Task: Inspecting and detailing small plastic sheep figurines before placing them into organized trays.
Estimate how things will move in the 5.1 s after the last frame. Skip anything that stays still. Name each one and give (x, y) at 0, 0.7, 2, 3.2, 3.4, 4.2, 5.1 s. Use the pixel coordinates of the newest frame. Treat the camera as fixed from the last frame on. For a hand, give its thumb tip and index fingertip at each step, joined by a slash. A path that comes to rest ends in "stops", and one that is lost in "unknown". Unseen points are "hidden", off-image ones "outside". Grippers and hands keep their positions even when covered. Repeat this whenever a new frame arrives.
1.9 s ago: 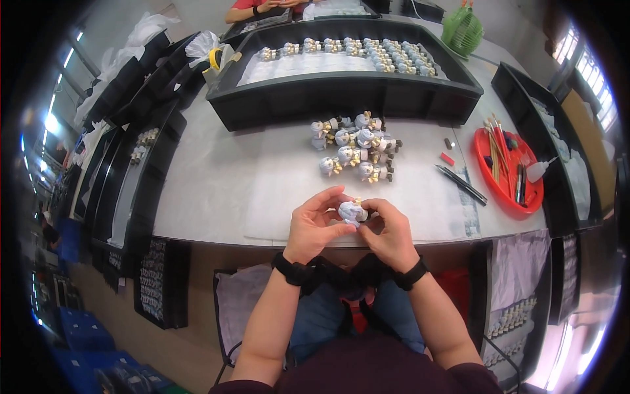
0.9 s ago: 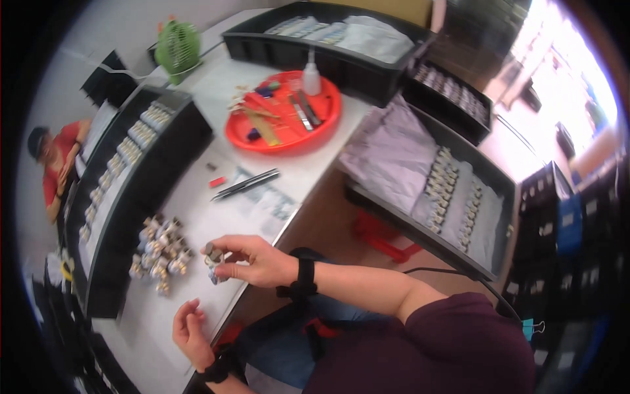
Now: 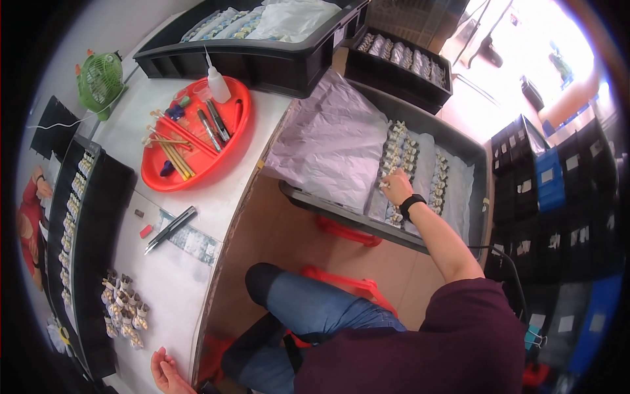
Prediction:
small sheep figurine: (133, 338) (133, 338) (139, 346) (158, 341) (159, 345) (156, 341) (162, 342)
left hand: (160, 362)/(158, 353) (161, 359)/(159, 350) (143, 346)/(134, 343) (152, 352)/(145, 337) (152, 353)/(146, 341) (155, 354)/(146, 341) (159, 354)/(147, 341)
right hand: (384, 189)/(383, 182) (379, 186)/(377, 178) (169, 331)/(164, 324) (173, 340)/(164, 330) (172, 345)/(163, 335) (169, 340)/(159, 330) unknown

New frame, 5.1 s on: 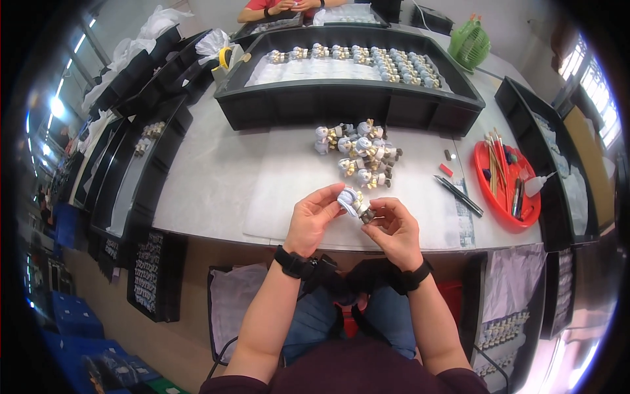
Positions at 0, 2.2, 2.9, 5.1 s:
small sheep figurine: (355, 206) (482, 331) hidden hidden
small sheep figurine: (350, 165) hidden hidden (343, 206)
left hand: (339, 204)/(343, 186) (328, 207)/(330, 196) (341, 216)/(341, 205) (336, 206)/(337, 190)

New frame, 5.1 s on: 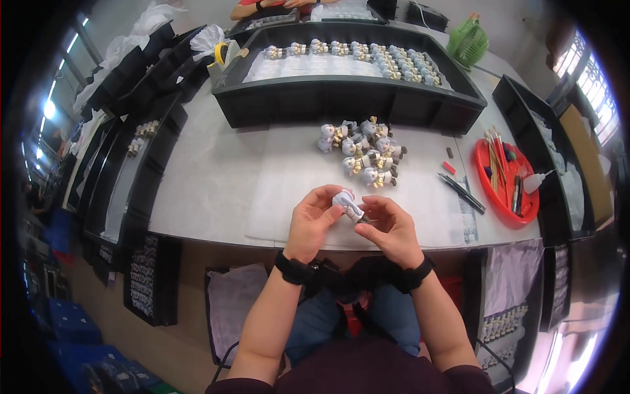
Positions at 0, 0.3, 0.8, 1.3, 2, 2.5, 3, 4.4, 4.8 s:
small sheep figurine: (349, 206) (355, 208) (356, 208) (357, 214) (513, 304) (471, 325) (473, 327) hidden hidden
left hand: (342, 206)/(342, 189) (340, 208)/(346, 189) (347, 214)/(346, 191) (339, 215)/(342, 195) (312, 195)/(315, 181) (314, 196)/(314, 185) (317, 196)/(317, 187) (320, 198)/(321, 189) (323, 203)/(324, 195)
right hand: (358, 228)/(364, 203) (360, 228)/(368, 207) (360, 229)/(368, 207) (364, 227)/(366, 200) (506, 308)/(513, 305) (467, 330)/(472, 328) (480, 331)/(483, 324) (513, 301)/(521, 299) (476, 245)/(489, 232)

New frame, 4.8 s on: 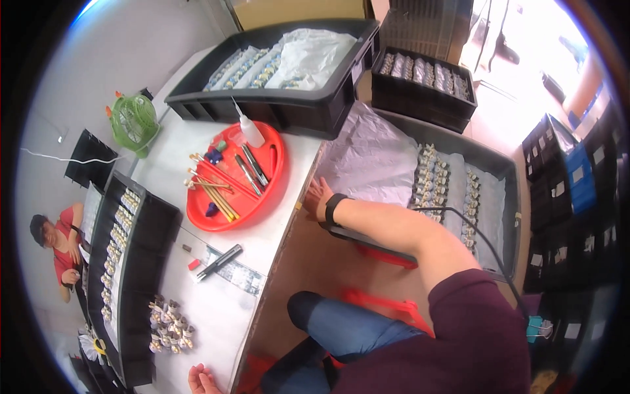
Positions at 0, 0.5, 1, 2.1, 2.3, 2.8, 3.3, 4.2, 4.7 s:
white tissue paper sheet: (366, 160) (446, 190) (451, 196) (451, 196) (452, 197) (450, 197) (445, 202) (441, 204) (436, 200)
right hand: (310, 218)/(305, 192) (489, 223)/(497, 214) (430, 213)/(422, 204) (435, 252)/(434, 217) (433, 257)/(431, 229) (430, 253)/(429, 249) (435, 185)/(436, 170) (438, 166)/(441, 154) (434, 215)/(438, 212)

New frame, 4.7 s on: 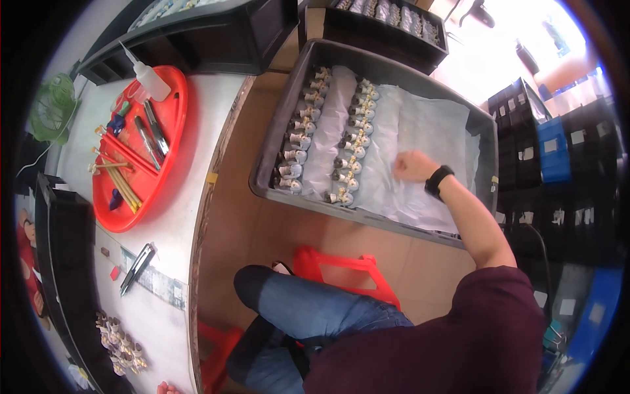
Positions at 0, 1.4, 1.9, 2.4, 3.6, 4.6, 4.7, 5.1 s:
left hand: (167, 391)/(162, 384) (162, 387)/(158, 383) (171, 388)/(171, 388) (174, 389)/(172, 389) outside/(178, 393) (71, 331)/(64, 322) (77, 328)/(74, 321) (83, 328)/(78, 321)
right hand: (398, 170)/(402, 166) (147, 310)/(144, 299) (157, 319)/(155, 316) (160, 323)/(156, 321) (174, 335)/(164, 332) (193, 311)/(179, 302) (194, 309)/(182, 298) (187, 320)/(174, 314)

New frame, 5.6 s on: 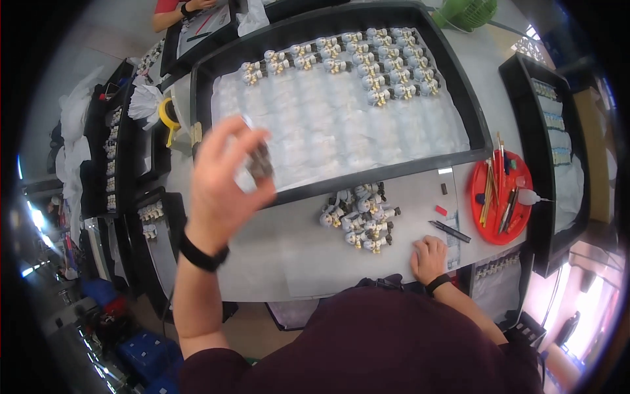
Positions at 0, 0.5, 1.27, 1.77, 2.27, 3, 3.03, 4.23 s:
pair of sheep figurines: (258, 158) (335, 234) (332, 252) (332, 252) hidden hidden hidden hidden
pair of sheep figurines: (253, 72) (253, 72) (254, 71) (237, 61) (343, 223) (346, 224) (345, 225) hidden
left hand: (254, 176)/(258, 141) (343, 248)/(342, 235) (256, 84)/(260, 63) (240, 71)/(242, 50) (350, 244)/(364, 225) (351, 235)/(352, 226) (349, 240)/(350, 231) (308, 81)/(306, 50)

